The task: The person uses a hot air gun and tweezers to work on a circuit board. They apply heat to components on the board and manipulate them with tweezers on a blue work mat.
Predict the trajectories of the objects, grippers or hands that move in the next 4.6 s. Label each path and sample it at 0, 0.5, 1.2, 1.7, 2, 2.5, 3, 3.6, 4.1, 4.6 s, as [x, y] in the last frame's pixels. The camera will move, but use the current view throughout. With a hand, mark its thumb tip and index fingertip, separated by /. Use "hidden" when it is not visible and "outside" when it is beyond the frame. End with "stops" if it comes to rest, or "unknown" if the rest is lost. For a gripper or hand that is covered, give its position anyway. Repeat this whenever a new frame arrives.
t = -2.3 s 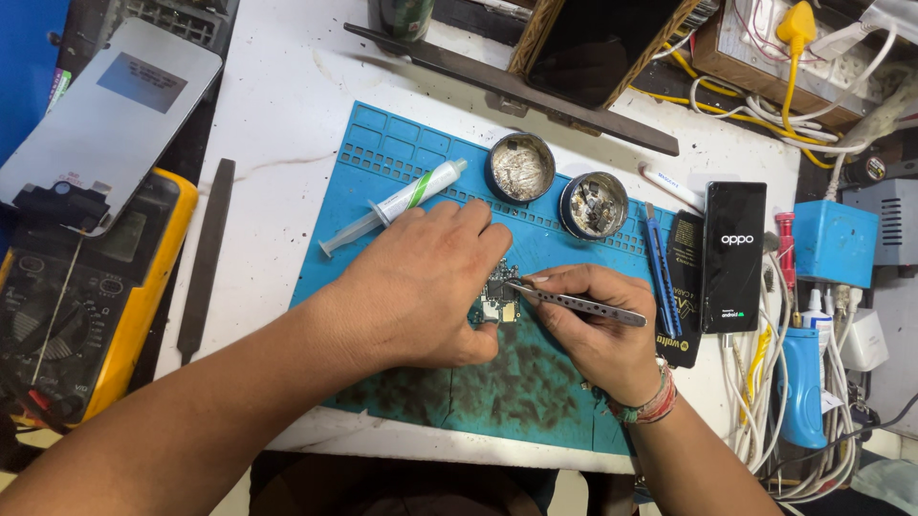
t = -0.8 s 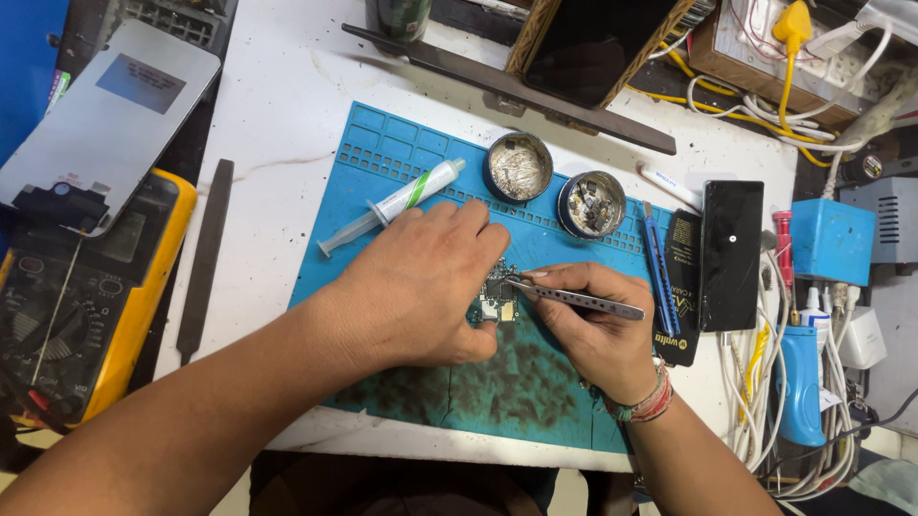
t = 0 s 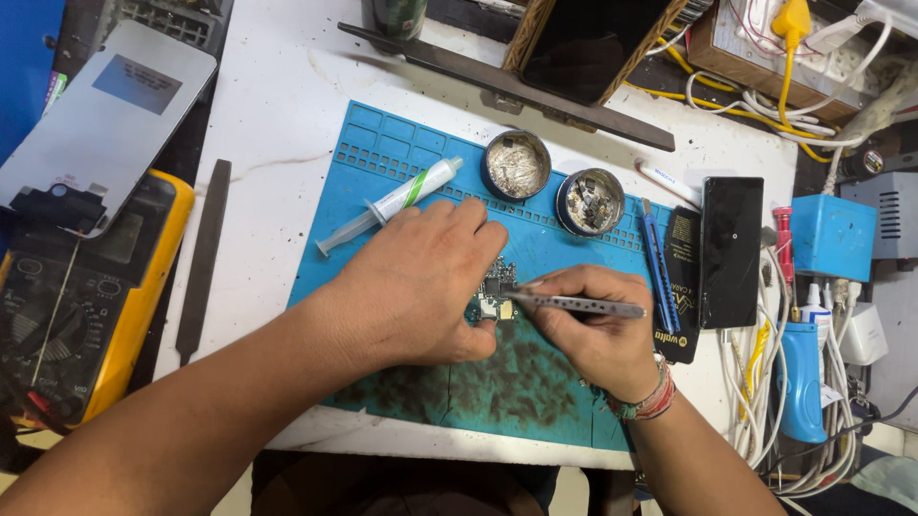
metal tweezers: [575, 304] [616, 283] [587, 305] [579, 307] [575, 307] [574, 312] [575, 314] [577, 315] [575, 308] [573, 307]
right hand: [536, 311]/[535, 297] [573, 274]/[575, 259] [546, 293]/[544, 267] [529, 305]/[530, 285] [527, 306]/[528, 284] [529, 308]/[528, 288] [529, 312]/[528, 293] [526, 312]/[529, 296] [526, 308]/[527, 287] [527, 305]/[528, 284]

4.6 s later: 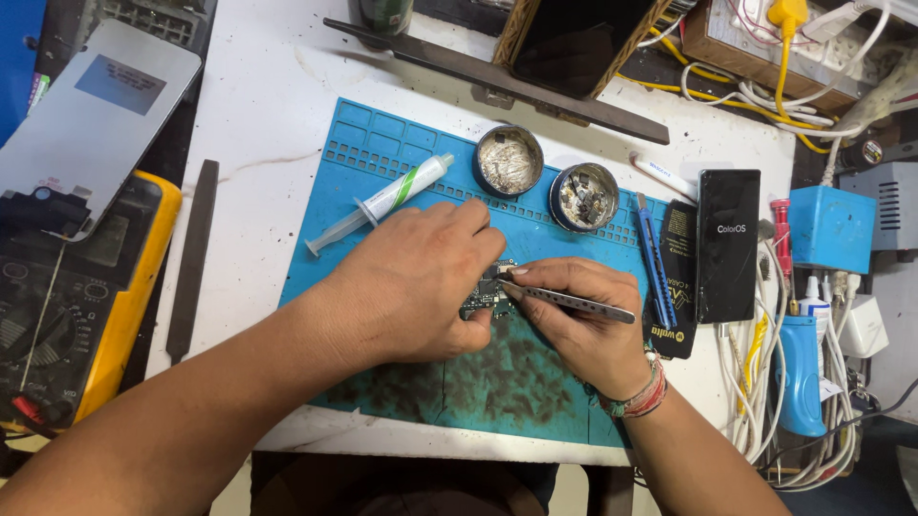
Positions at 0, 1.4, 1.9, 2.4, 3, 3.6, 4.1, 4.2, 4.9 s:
metal tweezers: [567, 300] [566, 302] [564, 303] [565, 304] [633, 283] [545, 245] stops
right hand: [522, 299]/[521, 278] [521, 304]/[518, 285] [518, 303]/[516, 285] [517, 304]/[516, 285] [581, 293]/[566, 274] [692, 271]/[732, 240] [681, 305]/[736, 261] [677, 304]/[738, 256] [676, 308]/[728, 268]

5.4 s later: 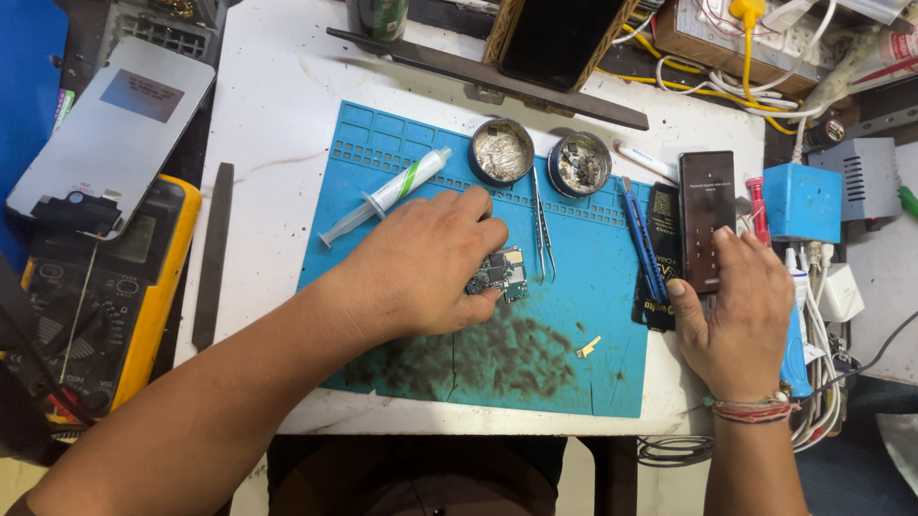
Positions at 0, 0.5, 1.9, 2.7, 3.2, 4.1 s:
metal tweezers: [544, 226] [544, 226] [544, 226] [544, 226] [551, 220] [601, 251]
right hand: [669, 279]/[716, 241] [674, 276]/[708, 241] [664, 285]/[704, 239] [629, 255]/[669, 213] [544, 231]/[565, 233] [556, 245]/[554, 231]

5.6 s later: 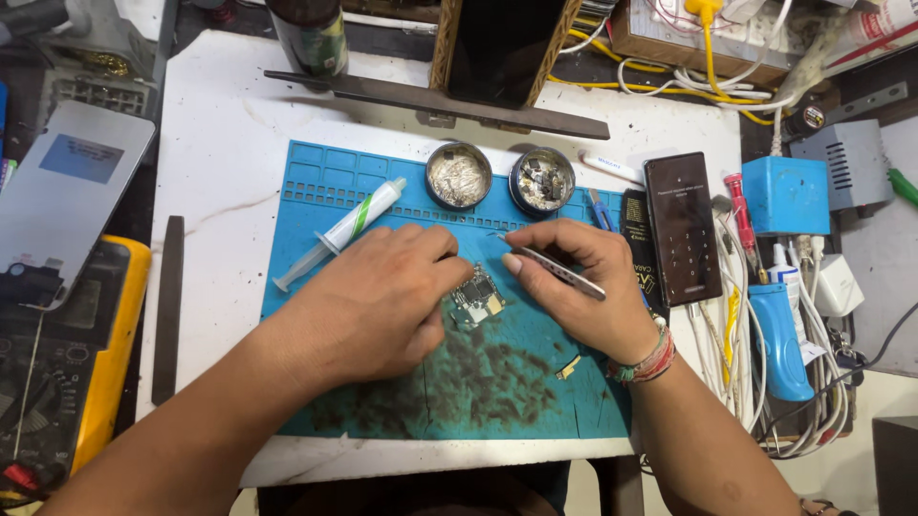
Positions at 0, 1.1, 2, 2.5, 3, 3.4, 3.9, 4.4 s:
left hand: [430, 316]/[453, 280] [451, 335]/[440, 273] [449, 333]/[446, 266] [447, 331]/[442, 270] [453, 330]/[443, 271] stops
right hand: [514, 263]/[514, 240] [510, 283]/[505, 271] [507, 286]/[502, 272] [510, 293]/[500, 273] [508, 277]/[498, 275] stops

